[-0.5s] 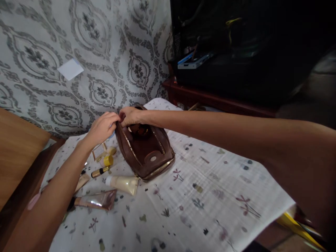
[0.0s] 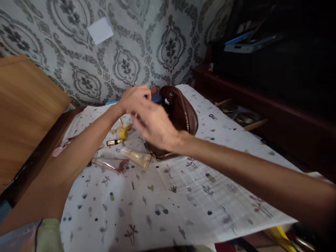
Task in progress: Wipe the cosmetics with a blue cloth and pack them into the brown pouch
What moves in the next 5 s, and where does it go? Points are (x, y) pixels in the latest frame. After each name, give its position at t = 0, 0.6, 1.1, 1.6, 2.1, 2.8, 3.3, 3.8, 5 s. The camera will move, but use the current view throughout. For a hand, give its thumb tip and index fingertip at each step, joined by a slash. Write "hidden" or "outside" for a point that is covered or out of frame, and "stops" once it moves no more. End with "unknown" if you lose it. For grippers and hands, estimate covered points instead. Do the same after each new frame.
blue cloth: hidden hidden hidden (137, 109) (136, 109) hidden hidden hidden (130, 121)
brown pouch: (176, 119) (167, 119) (170, 119) (168, 120) (166, 122) (168, 116) (166, 129) (166, 127) (163, 128)
small jar with yellow cap: (122, 134) hidden hidden hidden hidden (138, 142) (143, 108) (144, 87) (129, 105)
left hand: (143, 99)/(148, 100) (140, 100)/(149, 102) (141, 99)/(149, 101) (139, 99)/(148, 101) (138, 99)/(146, 102) (138, 100)/(146, 102) (142, 105)/(145, 104) (137, 101)/(147, 99) (123, 99)/(129, 102)
right hand: (138, 118)/(128, 114) (122, 138)/(120, 133) (123, 137)/(121, 131) (120, 138)/(118, 134) (111, 148)/(113, 140) (131, 153)/(134, 137) (132, 116)/(138, 106) (143, 74)/(146, 88) (125, 112)/(133, 108)

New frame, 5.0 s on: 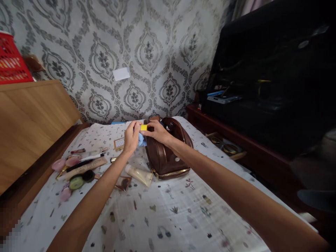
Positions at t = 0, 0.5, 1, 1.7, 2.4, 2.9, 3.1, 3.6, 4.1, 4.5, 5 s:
blue cloth: (141, 140) (136, 145) (135, 148) (134, 149) (140, 135) (133, 141) (132, 141) hidden hidden hidden (144, 130)
small jar with yellow cap: (142, 128) (142, 131) (141, 133) (140, 132) (144, 131) (140, 131) (141, 130) (156, 118) (162, 128) (163, 132) (165, 137)
left hand: (139, 123)/(142, 126) (140, 127)/(141, 127) (137, 128)/(141, 135) (141, 134)/(140, 129) (140, 124)/(143, 126) (138, 135)/(141, 135) (135, 133)/(137, 128) (140, 126)/(151, 124) (142, 127)/(151, 125) (143, 127)/(151, 126) (142, 130)/(152, 118)
right hand: (138, 132)/(143, 130) (140, 136)/(141, 129) (138, 138)/(141, 131) (139, 136)/(141, 130) (139, 137)/(141, 131) (139, 135)/(140, 129) (139, 134)/(141, 129) (159, 114)/(154, 118) (157, 134)/(160, 128) (153, 138)/(153, 134) (158, 137)/(156, 134)

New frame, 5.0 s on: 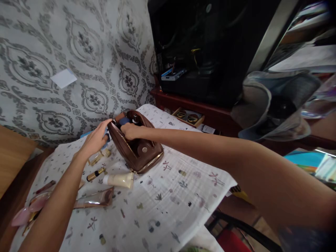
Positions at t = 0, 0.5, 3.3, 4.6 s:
blue cloth: (108, 135) (107, 139) (84, 193) (99, 197)
brown pouch: (136, 143) (139, 142) (129, 151) (138, 142)
cream tube with white cap: (119, 181) (119, 181) (119, 181) (108, 185)
left hand: (105, 135)/(112, 119) (108, 133)/(113, 121) (78, 188)/(83, 180) (97, 183)/(100, 178)
right hand: (123, 136)/(121, 133) (142, 122)/(138, 117) (126, 137)/(118, 133) (109, 194)/(103, 183)

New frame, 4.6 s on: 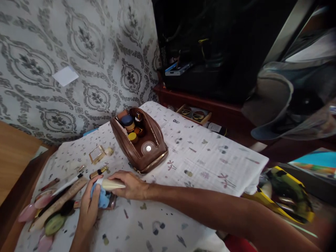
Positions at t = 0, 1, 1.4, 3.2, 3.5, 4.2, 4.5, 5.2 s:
blue cloth: (102, 197) (89, 173) (103, 110) (112, 115) (112, 114) (94, 140) (92, 167) (85, 173)
left hand: (99, 183)/(102, 178) (88, 160)/(89, 156) (131, 122)/(123, 117) (127, 127)/(129, 121) (129, 130)/(129, 122) (101, 129)/(101, 128) (99, 153)/(97, 148) (83, 160)/(84, 162)
right hand: (111, 194)/(105, 182) (118, 186)/(111, 178) stops

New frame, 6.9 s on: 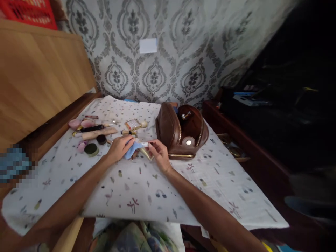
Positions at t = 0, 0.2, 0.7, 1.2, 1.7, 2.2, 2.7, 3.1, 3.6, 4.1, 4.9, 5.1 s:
blue cloth: (133, 148) (128, 144) (128, 148) (132, 152) (128, 151) (125, 149) (117, 139) (79, 140) (79, 134) (78, 127) (136, 160) (134, 157)
slim white pen with black cap: (143, 144) (141, 144) (141, 145) (143, 146) (140, 145) (139, 144) (135, 148) (135, 148) (135, 146) (134, 147) hidden hidden
white cosmetic stick: hidden hidden hidden hidden hidden hidden hidden hidden hidden (74, 119) (135, 141) (132, 141)
left hand: (135, 138)/(133, 144) (129, 134)/(130, 138) (132, 138)/(133, 139) (137, 146)/(135, 146) (135, 144)/(134, 143) (131, 140)/(132, 141) (115, 128)/(119, 128) (78, 134)/(79, 132) unknown
right hand: (148, 143)/(147, 144) (147, 145)/(146, 142) (146, 145)/(146, 146) (146, 145)/(149, 147) (146, 145)/(148, 146) (144, 147)/(145, 145) (141, 153)/(142, 152) (142, 154)/(140, 154) (142, 154)/(140, 154) (141, 152)/(140, 153) (138, 153)/(140, 154) (137, 154)/(140, 157)

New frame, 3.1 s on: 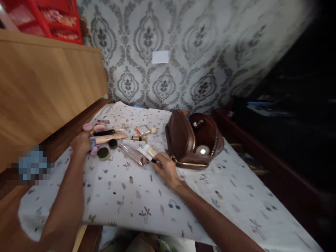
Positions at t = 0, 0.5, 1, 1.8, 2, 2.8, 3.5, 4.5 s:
blue cloth: (92, 143) (93, 138) (93, 132) (150, 168) (147, 164) (141, 159) (143, 161) (150, 169)
white cosmetic stick: hidden hidden (91, 123) (148, 148) (145, 148) (148, 152) (152, 161) (154, 149)

